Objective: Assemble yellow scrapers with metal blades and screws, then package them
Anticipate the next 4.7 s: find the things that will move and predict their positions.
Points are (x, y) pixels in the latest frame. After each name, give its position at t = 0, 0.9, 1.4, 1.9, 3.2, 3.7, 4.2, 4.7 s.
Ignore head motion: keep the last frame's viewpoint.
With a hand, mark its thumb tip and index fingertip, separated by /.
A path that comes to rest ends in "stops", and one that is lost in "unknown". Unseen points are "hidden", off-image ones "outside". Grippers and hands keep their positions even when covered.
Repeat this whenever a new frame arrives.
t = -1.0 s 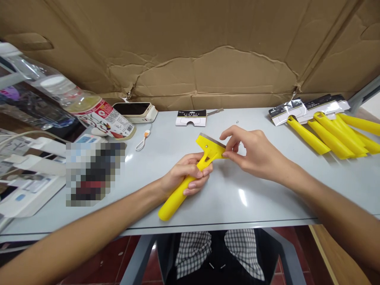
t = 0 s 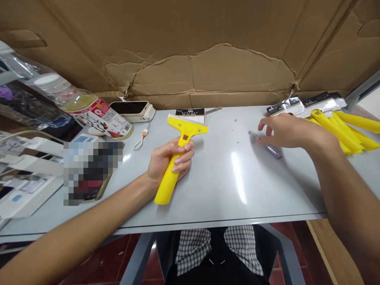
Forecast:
yellow scraper: (176, 160) (188, 167) (189, 168) (188, 168) (190, 168) (189, 167) stops
clear-handled screwdriver: (267, 146) (236, 148) (235, 149) (236, 148) (238, 144) (233, 141) (231, 137) (231, 137)
small metal screw: (198, 130) (211, 142) (212, 143) (213, 143) (212, 143) (210, 142) stops
left hand: (187, 152)/(181, 146) (200, 162)/(196, 159) (201, 165)/(197, 160) (202, 165)/(198, 160) (203, 166)/(200, 161) (203, 163)/(198, 158) (201, 161)/(197, 157) (201, 160)/(197, 158)
right hand: (258, 141)/(260, 132) (237, 152)/(234, 152) (236, 152)/(233, 152) (236, 152)/(233, 152) (238, 147)/(234, 148) (234, 142)/(228, 145) (235, 134)/(232, 138) (236, 142)/(233, 137)

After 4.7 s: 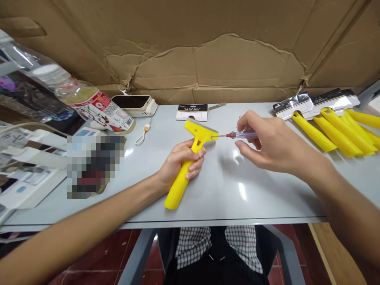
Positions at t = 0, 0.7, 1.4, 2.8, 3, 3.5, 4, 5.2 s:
left hand: (204, 158)/(199, 155) (202, 158)/(199, 154) (203, 158)/(199, 155) (202, 158)/(199, 154) (203, 158)/(198, 154) (202, 158)/(198, 152) (202, 158)/(198, 152) (199, 151)/(199, 151)

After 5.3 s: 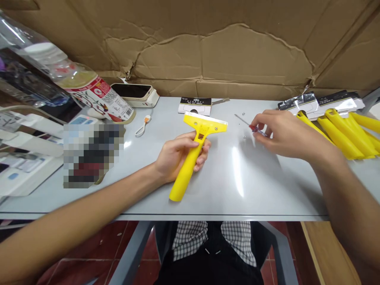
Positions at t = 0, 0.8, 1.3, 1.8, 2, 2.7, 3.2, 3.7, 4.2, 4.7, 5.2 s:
yellow scraper: (192, 155) (198, 155) (194, 155) (195, 157) (195, 157) (198, 163) (199, 162) (199, 164) stops
clear-handled screwdriver: (256, 130) (279, 137) (279, 137) hidden hidden hidden (281, 139) stops
small metal nut: (245, 138) (245, 138) (245, 138) (245, 138) (244, 137) (247, 168) (246, 169) (234, 142) (223, 143) hidden hidden
left hand: (202, 145)/(203, 145) (208, 137)/(209, 129) (211, 138)/(207, 138) (208, 135)/(207, 138) (210, 136)/(209, 139) (216, 142)/(214, 146) (215, 142)/(214, 146) (218, 146)/(216, 149) (219, 149)/(218, 151) stops
right hand: (256, 135)/(252, 134) (285, 143)/(279, 139) (284, 142)/(279, 138) (251, 134)/(246, 137) (248, 135)/(245, 140) (238, 144)/(239, 147) (252, 168)/(250, 170) (237, 143)/(236, 142) (229, 144)/(225, 147) (231, 143)/(228, 146) (227, 147)/(229, 145)

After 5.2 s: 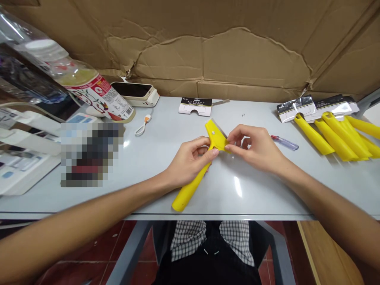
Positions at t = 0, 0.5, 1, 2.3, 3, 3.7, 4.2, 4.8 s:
yellow scraper: (201, 166) (201, 166) (201, 165) (204, 156) (204, 157) (201, 159) (198, 165) (203, 169)
small metal screw: hidden hidden hidden hidden (257, 127) (245, 128) (229, 138) hidden
left hand: (220, 150)/(219, 152) (221, 151)/(219, 155) (220, 151)/(217, 153) (208, 159)/(221, 145) (208, 159)/(222, 148) (213, 160)/(225, 150) (217, 148)/(219, 136) (222, 154)/(222, 147)
right hand: (228, 147)/(229, 146) (223, 149)/(229, 140) (226, 150)/(230, 139) (266, 120)/(260, 121) (260, 126)/(256, 128) (247, 129)/(246, 131) (231, 140)/(231, 141) (228, 143)/(229, 149)

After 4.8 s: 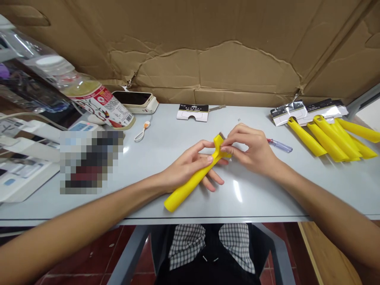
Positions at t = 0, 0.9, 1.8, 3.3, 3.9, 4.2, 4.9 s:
yellow scraper: (199, 173) (200, 174) (189, 156) (195, 166) stops
clear-handled screwdriver: (274, 142) (274, 142) (274, 142) (232, 143) (234, 139) stops
left hand: (217, 157)/(218, 150) (217, 158)/(214, 154) (198, 138)/(198, 131) (210, 147)/(207, 143) stops
right hand: (223, 147)/(224, 152) (222, 147)/(223, 152) (261, 141)/(261, 131) (233, 147)/(231, 147) (237, 141)/(229, 142) (236, 141)/(229, 141) (242, 142)/(237, 143)

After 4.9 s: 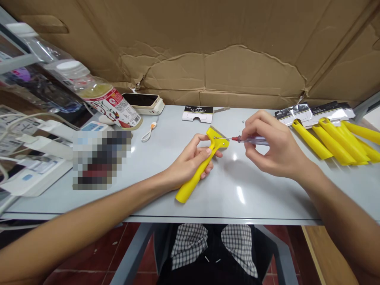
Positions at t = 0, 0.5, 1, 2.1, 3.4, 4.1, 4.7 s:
right hand: (247, 144)/(242, 144) (244, 138)/(240, 139) (245, 137)/(243, 139) (245, 137)/(244, 138) (245, 139)/(244, 135) (245, 138)/(244, 139) (244, 137)/(247, 142)

